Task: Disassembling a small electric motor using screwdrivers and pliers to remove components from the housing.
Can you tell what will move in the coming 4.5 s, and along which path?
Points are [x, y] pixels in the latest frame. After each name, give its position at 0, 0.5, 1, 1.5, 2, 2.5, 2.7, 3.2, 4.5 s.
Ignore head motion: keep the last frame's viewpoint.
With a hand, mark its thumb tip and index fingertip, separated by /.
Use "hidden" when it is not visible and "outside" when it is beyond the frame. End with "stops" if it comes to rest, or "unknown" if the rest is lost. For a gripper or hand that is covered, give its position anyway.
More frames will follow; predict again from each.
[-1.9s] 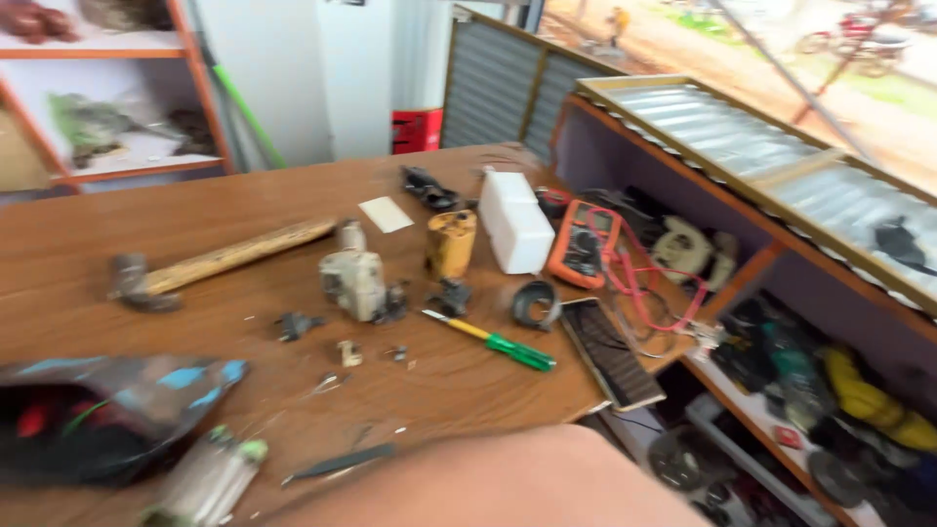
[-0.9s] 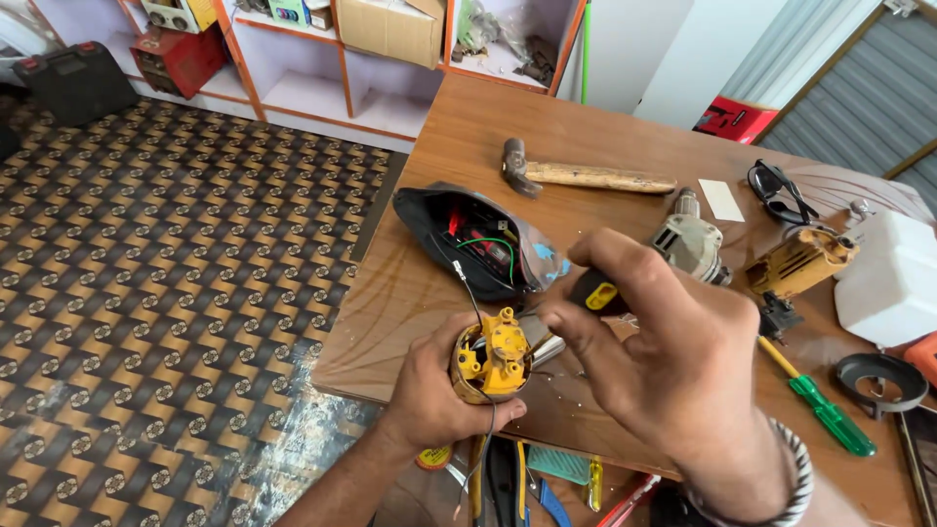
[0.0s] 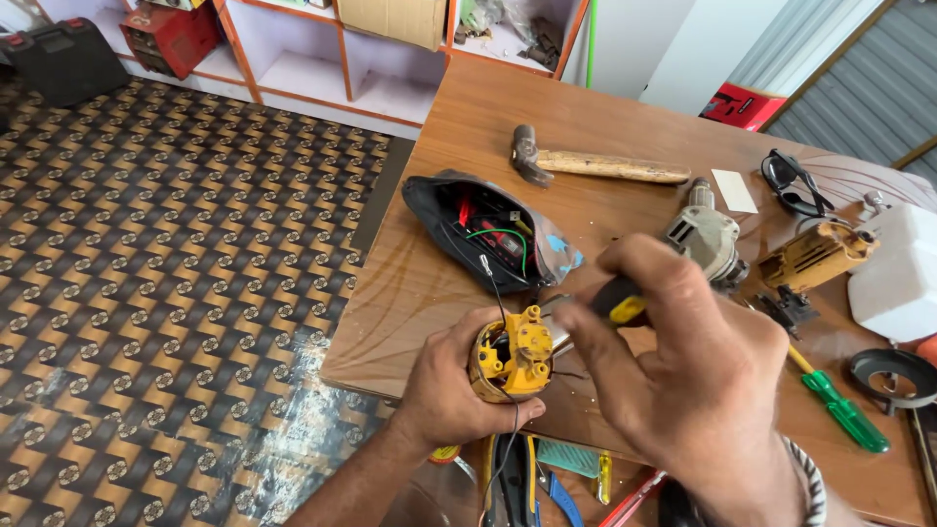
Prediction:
black and yellow screwdriver: [609, 306] [634, 301] [623, 291] [602, 287] [619, 294] [636, 321] [612, 302] hidden [620, 308]
right hand: [564, 309]/[615, 249] [588, 306]/[632, 241] [582, 302]/[623, 244] [574, 305]/[596, 250] [609, 316]/[621, 241] [614, 309]/[654, 269] [623, 322]/[615, 283] [632, 261]/[606, 271] [602, 333]/[630, 263]

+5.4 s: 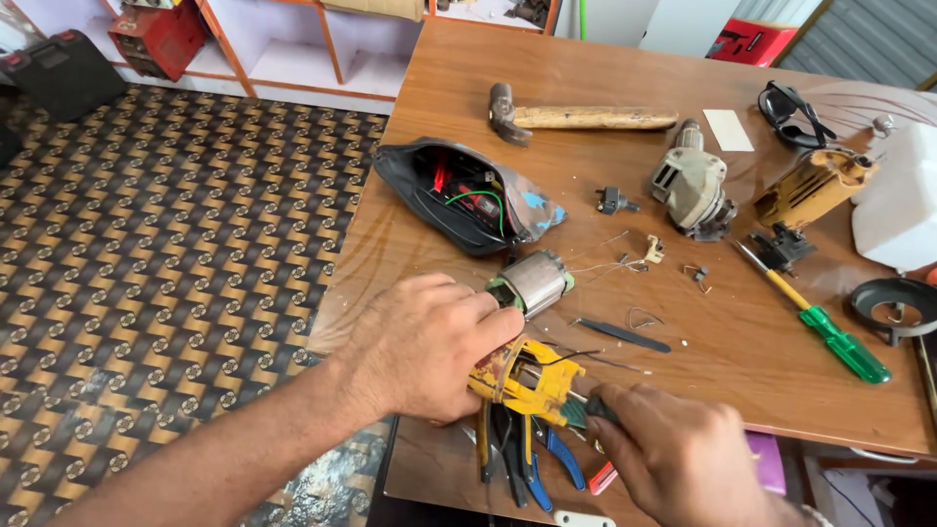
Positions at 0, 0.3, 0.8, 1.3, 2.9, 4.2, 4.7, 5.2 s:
yellow motor housing with wires: [520, 376] [520, 385] [527, 392] [536, 402] [496, 354] [451, 291] stops
black and yellow screwdriver: [593, 407] [588, 408] [601, 430] [610, 447] [630, 419] [732, 342] stops
left hand: [486, 388]/[495, 338] [475, 382]/[501, 339] [486, 381]/[513, 343] [507, 377]/[519, 351] [466, 359]/[478, 314] [494, 339]/[457, 260] [500, 328]/[454, 256] [499, 333]/[451, 252]
right hand: [599, 428]/[605, 403] [595, 424]/[590, 397] [604, 412]/[594, 424] [590, 435]/[592, 422] [649, 448]/[637, 406] unknown

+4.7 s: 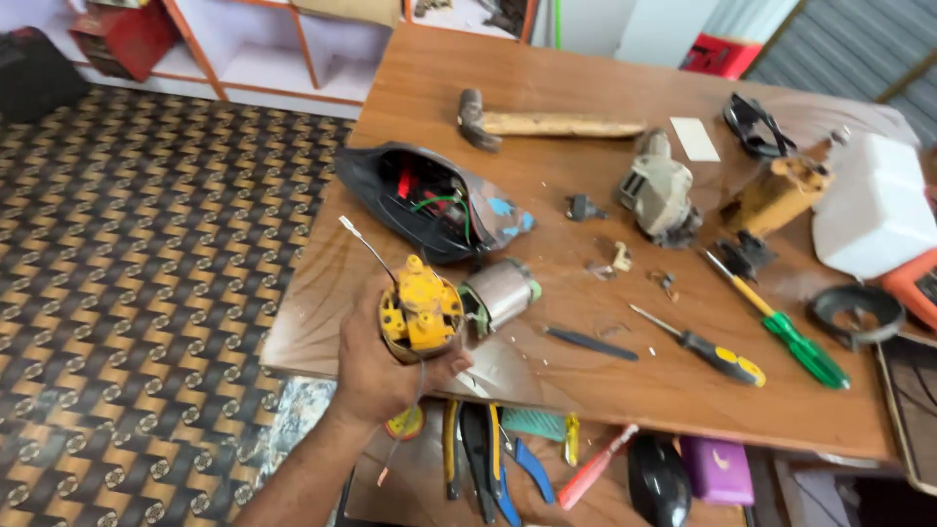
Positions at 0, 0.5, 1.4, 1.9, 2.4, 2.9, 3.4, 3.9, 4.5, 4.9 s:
yellow motor housing with wires: [420, 315] [415, 316] [401, 318] [411, 347] [421, 327] [440, 342] [443, 343] [430, 342] [430, 331] [432, 332]
small beige brush holder: [621, 258] [621, 258] [644, 255] [545, 368] [501, 349] [572, 336] [601, 394] [519, 396] [488, 381] [467, 393]
left hand: [466, 360]/[419, 283] [465, 367]/[415, 280] [423, 363]/[375, 274] [378, 308]/[383, 285] [389, 312]/[378, 300] [406, 343]/[407, 330] [421, 330]/[405, 333] [393, 367]/[377, 334] [439, 431]/[431, 388] [441, 415]/[441, 377]

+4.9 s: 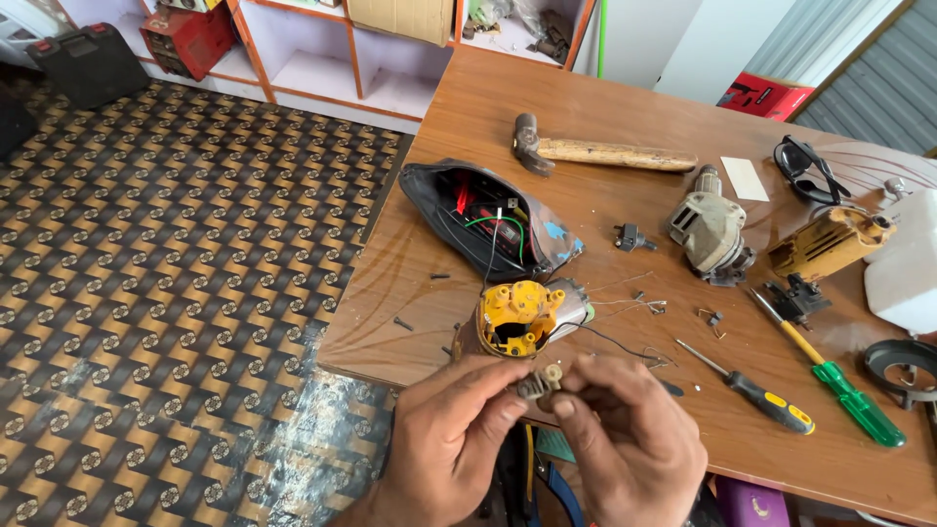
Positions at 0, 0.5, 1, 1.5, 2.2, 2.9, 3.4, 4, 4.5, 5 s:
small beige brush holder: [540, 384] [535, 342] [522, 342] [519, 342] [519, 344] [525, 348] [521, 345] [545, 351] [607, 373] [603, 365]
left hand: [519, 400]/[521, 364] [478, 334]/[470, 304] [482, 332]/[482, 322] [485, 330]/[484, 319] [499, 339]/[496, 326] [498, 340]/[491, 328] [496, 339]/[493, 325] [496, 338]/[492, 326] [497, 337]/[497, 323] [502, 334]/[498, 320]
right hand: [559, 395]/[578, 368] [556, 353]/[566, 335] [544, 353]/[555, 339] [543, 349]/[548, 338] [537, 353]/[542, 333] [543, 352]/[555, 344] [536, 350]/[546, 335] [558, 348]/[569, 346] [615, 381]/[602, 352] [698, 406]/[668, 416]

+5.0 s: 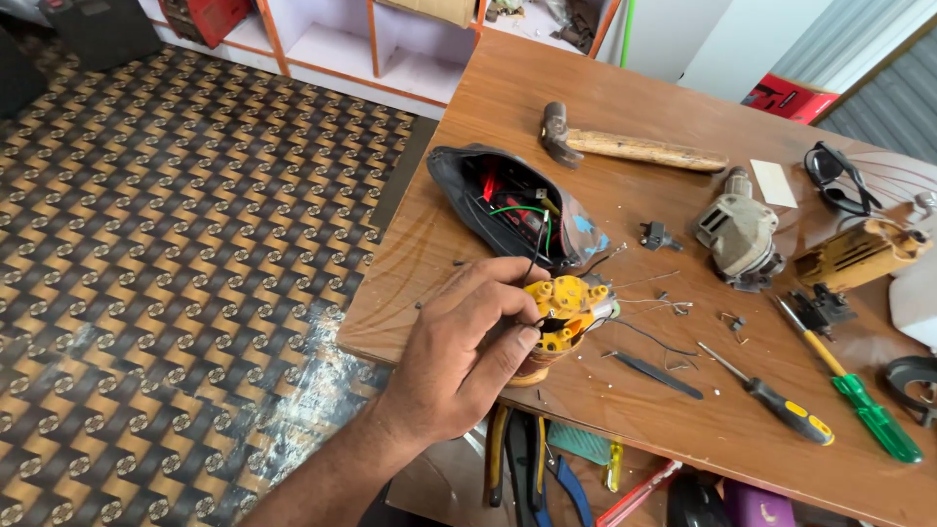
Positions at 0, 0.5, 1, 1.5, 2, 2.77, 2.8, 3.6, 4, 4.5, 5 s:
small beige brush holder: [631, 365] [626, 358] [553, 340] [546, 343] [546, 342] [548, 339] [548, 339] [545, 339] [551, 335] stops
left hand: [531, 328]/[527, 314] [535, 343]/[534, 330] [532, 342]/[533, 332] [537, 340]/[532, 327] [535, 339]/[533, 328] [523, 345]/[529, 323] [524, 345]/[530, 324] [525, 340]/[527, 328] [517, 340]/[531, 323] [518, 345]/[534, 324] [527, 350]/[532, 325]
right hand: [732, 413]/[702, 422] [646, 366]/[656, 355] [564, 343]/[585, 345] [561, 341]/[575, 334] [565, 337]/[570, 319] [562, 327]/[569, 319] [563, 328]/[570, 319] [573, 344]/[571, 326] [577, 336]/[576, 328] [574, 336]/[580, 327] [565, 344]/[584, 328]

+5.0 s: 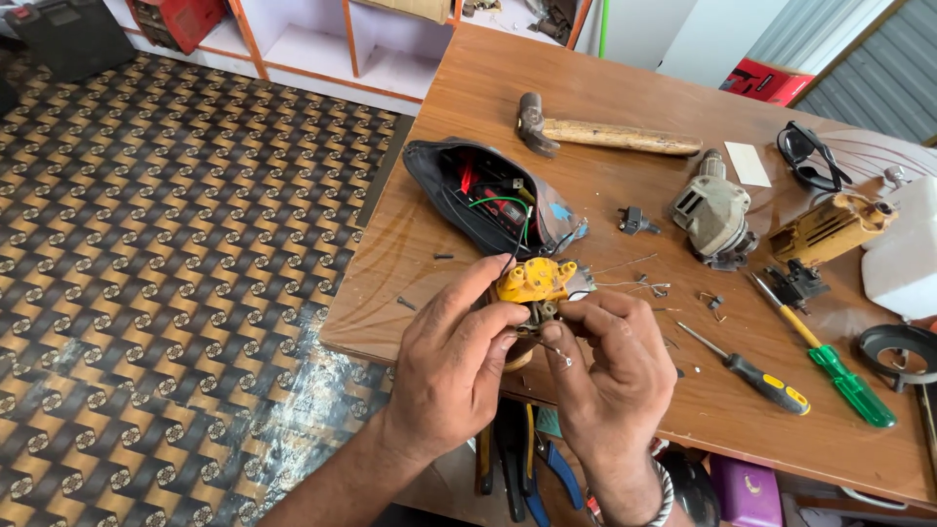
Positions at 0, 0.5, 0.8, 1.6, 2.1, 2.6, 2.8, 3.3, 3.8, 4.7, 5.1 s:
right hand: [550, 326]/[568, 309] [545, 335]/[565, 323] [545, 339]/[559, 331] [552, 327]/[571, 316] [550, 334]/[572, 316] [539, 361]/[551, 350] [525, 380]/[531, 363] [560, 332]/[575, 314] [561, 321]/[571, 315] [539, 338]/[560, 314] [538, 344]/[540, 319]

